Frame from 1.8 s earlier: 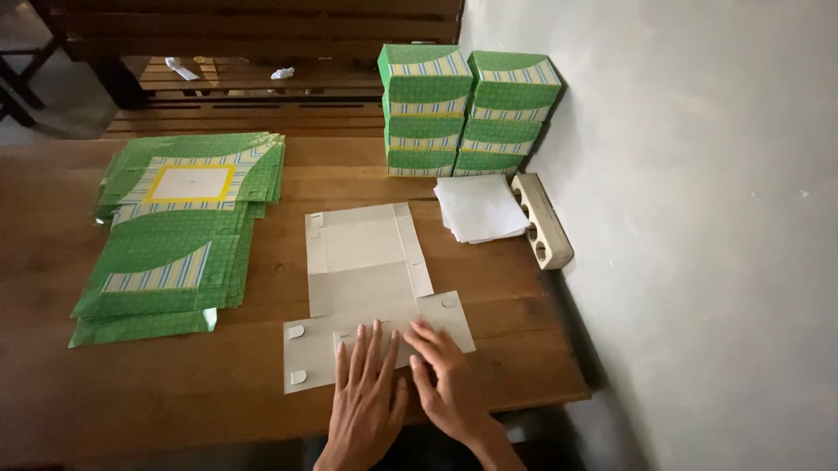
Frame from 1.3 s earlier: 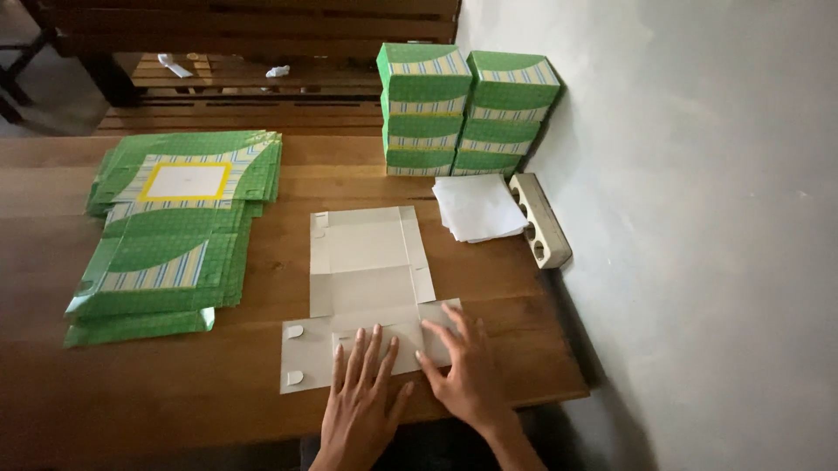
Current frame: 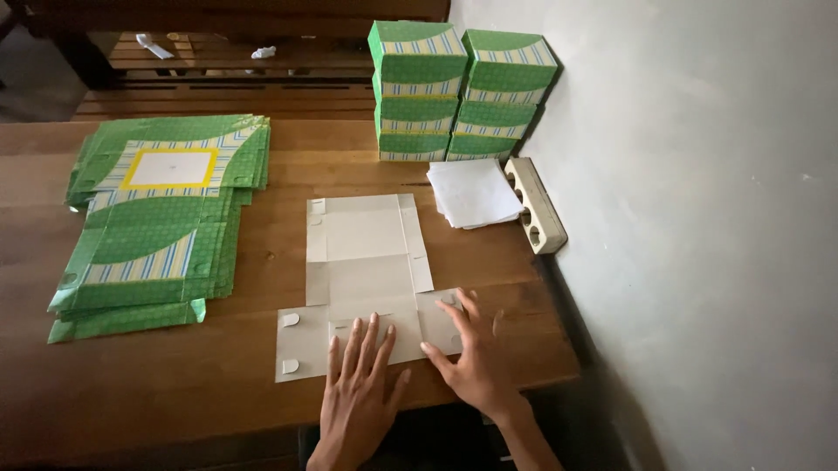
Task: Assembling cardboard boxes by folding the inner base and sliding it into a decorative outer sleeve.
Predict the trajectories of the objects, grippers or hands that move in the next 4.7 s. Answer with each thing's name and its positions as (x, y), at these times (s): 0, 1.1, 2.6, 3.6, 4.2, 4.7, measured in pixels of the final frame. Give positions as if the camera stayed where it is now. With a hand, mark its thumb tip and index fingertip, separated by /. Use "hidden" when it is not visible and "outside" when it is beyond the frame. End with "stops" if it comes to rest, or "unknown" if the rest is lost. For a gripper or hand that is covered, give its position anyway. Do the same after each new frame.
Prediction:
left hand: (409, 373)/(393, 327) (340, 331)/(335, 314) (328, 330)/(329, 312) (382, 390)/(344, 321) (305, 393)/(317, 364) (292, 371)/(315, 346)
right hand: (423, 345)/(436, 305) (375, 352)/(359, 334) (377, 353)/(363, 332) (380, 354)/(387, 309) (472, 330)/(461, 332) (459, 309)/(441, 313)

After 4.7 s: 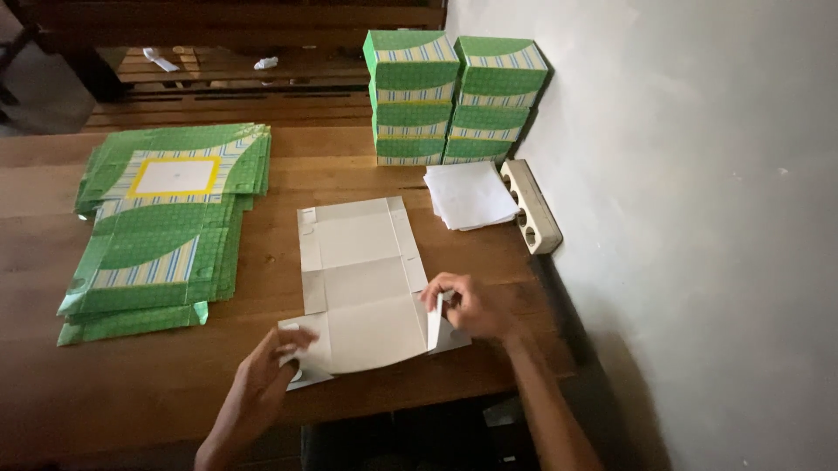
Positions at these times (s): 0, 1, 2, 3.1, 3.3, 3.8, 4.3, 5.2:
green and white cardboard box blank: (367, 296) (396, 319) (418, 325) (388, 335) (379, 335) stops
left hand: (289, 371)/(311, 346) (436, 445)/(440, 423) (419, 361)/(420, 322) (410, 349)/(399, 302) (411, 350)/(399, 303) (430, 374)/(401, 305) stops
right hand: (452, 309)/(434, 314) (487, 337)/(507, 360) (490, 288)/(447, 293) (417, 343)/(418, 309) (414, 371)/(427, 322) (432, 356)/(441, 336) (433, 285)/(450, 279) (441, 384)/(458, 342)

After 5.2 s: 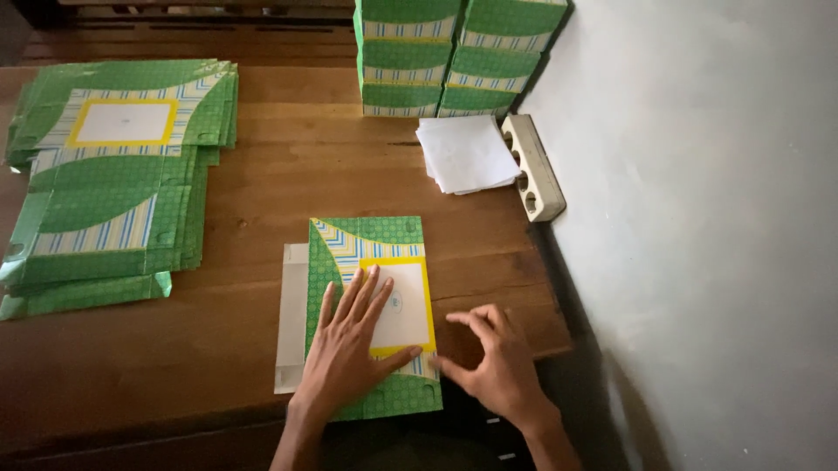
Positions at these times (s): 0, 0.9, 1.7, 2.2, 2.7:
green and white cardboard box blank: (367, 314) (374, 311) (378, 310) (400, 306) (442, 304)
left hand: (418, 350)/(390, 277) (368, 332)/(351, 276) (360, 314)/(318, 256) (353, 277)/(364, 228) (432, 322)/(432, 287)
right hand: (431, 359)/(450, 315) (425, 260)/(436, 240) (398, 344)/(420, 279) (418, 326)/(426, 279) (545, 270)/(521, 260)

